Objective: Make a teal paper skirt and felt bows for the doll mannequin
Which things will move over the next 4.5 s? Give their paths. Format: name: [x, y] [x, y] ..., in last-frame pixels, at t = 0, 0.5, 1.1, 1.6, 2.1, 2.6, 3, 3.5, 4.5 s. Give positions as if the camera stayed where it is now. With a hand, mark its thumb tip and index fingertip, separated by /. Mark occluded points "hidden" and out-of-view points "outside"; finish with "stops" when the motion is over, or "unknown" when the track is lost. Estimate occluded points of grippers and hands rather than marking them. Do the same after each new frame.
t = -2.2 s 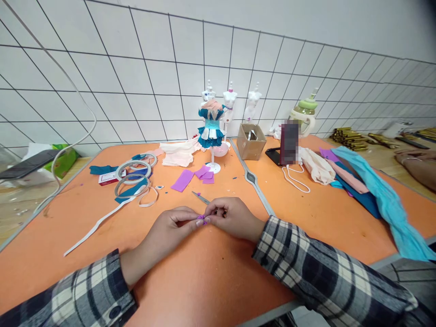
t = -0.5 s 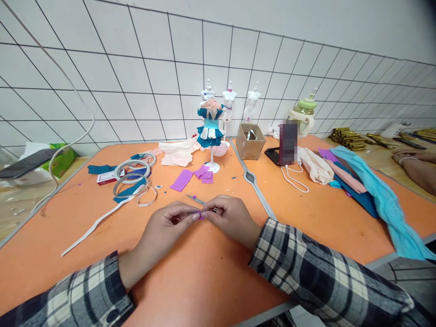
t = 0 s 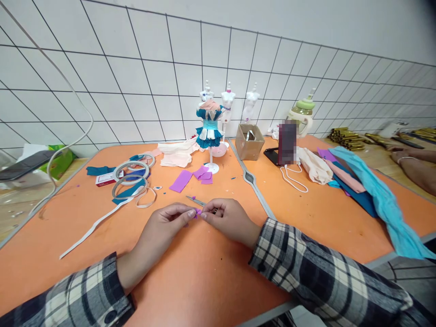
left hand: [196, 212]/[196, 215] [198, 213]/[199, 212] [201, 215]/[203, 216] [201, 217]/[200, 219] [204, 223]/[205, 225] [199, 216]/[202, 218] [202, 222]/[201, 229] [199, 220]/[200, 224] [200, 217]/[202, 218]

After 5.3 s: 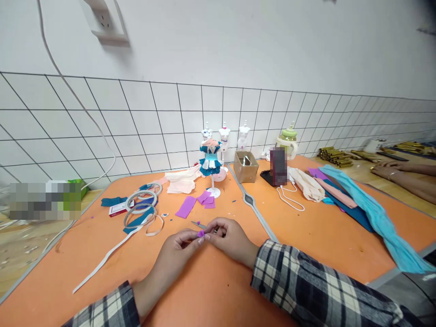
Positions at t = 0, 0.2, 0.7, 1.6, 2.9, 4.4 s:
small purple bow: [201, 233] [201, 230] [205, 237] [214, 168] [210, 155] [213, 156]
left hand: [205, 237]/[206, 239] [205, 235]/[205, 239] [208, 240]/[208, 243] [211, 212]/[216, 203] [225, 210]/[221, 200] [227, 212]/[221, 200]
right hand: [205, 237]/[206, 235] [204, 236]/[205, 234] [208, 232]/[211, 233] [217, 168]/[218, 164] [215, 156]/[225, 159] [215, 156]/[222, 143]

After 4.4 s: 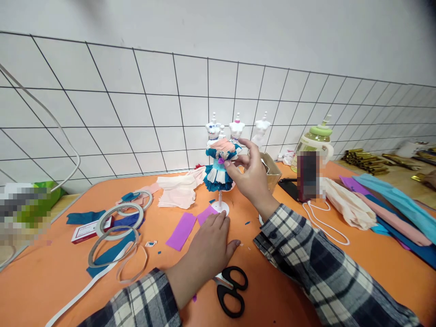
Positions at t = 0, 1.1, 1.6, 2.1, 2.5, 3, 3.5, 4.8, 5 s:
left hand: [238, 241]/[230, 220] [238, 241]/[230, 219] [237, 240]/[232, 218] [229, 230]/[233, 221] [202, 190]/[207, 186] [215, 167]/[213, 163] [218, 167]/[215, 165] [220, 171]/[221, 173] [218, 170]/[217, 169]
right hand: [226, 164]/[237, 144] [229, 168]/[224, 164] [240, 183]/[240, 180] [243, 201]/[244, 198] [235, 164]/[255, 134] [225, 161]/[241, 118] [223, 165]/[229, 132] [228, 161]/[229, 137] [225, 162]/[228, 133]

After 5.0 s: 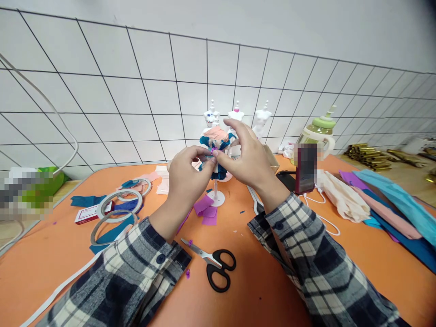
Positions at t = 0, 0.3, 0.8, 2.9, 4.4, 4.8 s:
dark blue crepe paper piece: [126, 206] [126, 206] [126, 206] [130, 204] [196, 275] [200, 276]
thin tape roll with trailing strip: [114, 229] [114, 229] [115, 226] [154, 228] stops
left hand: [213, 160]/[212, 159] [183, 181]/[183, 179] [129, 242]/[139, 234] [116, 208]/[125, 207] [204, 278]/[208, 267] [210, 288]/[211, 286]
right hand: [219, 151]/[223, 122] [244, 148]/[250, 111] [216, 271]/[212, 265] [230, 258]/[222, 246] [213, 296]/[199, 249] [208, 289]/[206, 273]

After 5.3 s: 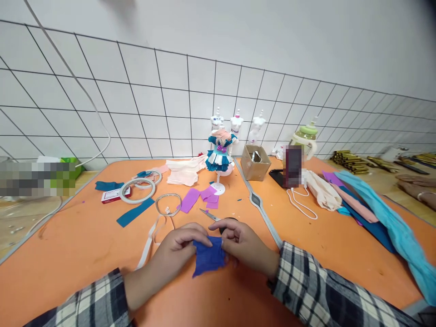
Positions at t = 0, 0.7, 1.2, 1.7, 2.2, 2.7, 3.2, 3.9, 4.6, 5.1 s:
black-handled scissors: [215, 218] [215, 218] [215, 218] [215, 218] [215, 218] [215, 218] [215, 218] [215, 218] [219, 222] [224, 224]
dark blue crepe paper piece: [209, 255] [216, 239] [211, 245] [212, 242] [211, 239] [213, 241] [213, 240] [215, 239] [199, 230] [185, 211]
left hand: [202, 245]/[210, 249] [211, 242]/[213, 236] [216, 242]/[214, 242] [200, 246]/[214, 251] [211, 238]/[210, 228] [212, 243]/[212, 233] [207, 244]/[211, 246] [209, 239]/[210, 245] [201, 226]/[202, 238] [184, 211]/[186, 223]
right hand: [218, 244]/[209, 230] [216, 240]/[222, 234] [216, 244]/[217, 236] [221, 233]/[214, 230] [219, 240]/[218, 225] [220, 241]/[219, 235] [224, 238]/[218, 238] [220, 242]/[217, 239] [227, 233]/[222, 227] [236, 237]/[231, 225]

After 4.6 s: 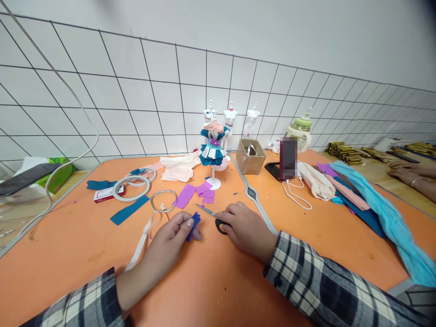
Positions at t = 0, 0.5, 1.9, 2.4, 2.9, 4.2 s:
black-handled scissors: [215, 216] [219, 216] [210, 236] stops
dark blue crepe paper piece: [193, 224] [179, 206] [192, 217] [191, 216] [193, 218] [196, 224]
left hand: [195, 220]/[197, 231] [178, 206]/[180, 218] [191, 220]/[193, 230] [189, 218]/[191, 229] [196, 219]/[195, 228] [203, 223]/[198, 234]
right hand: [223, 226]/[217, 221] [232, 229]/[226, 218] [211, 265]/[214, 243] [210, 265]/[215, 246] [211, 267]/[214, 248] [211, 262]/[216, 249]

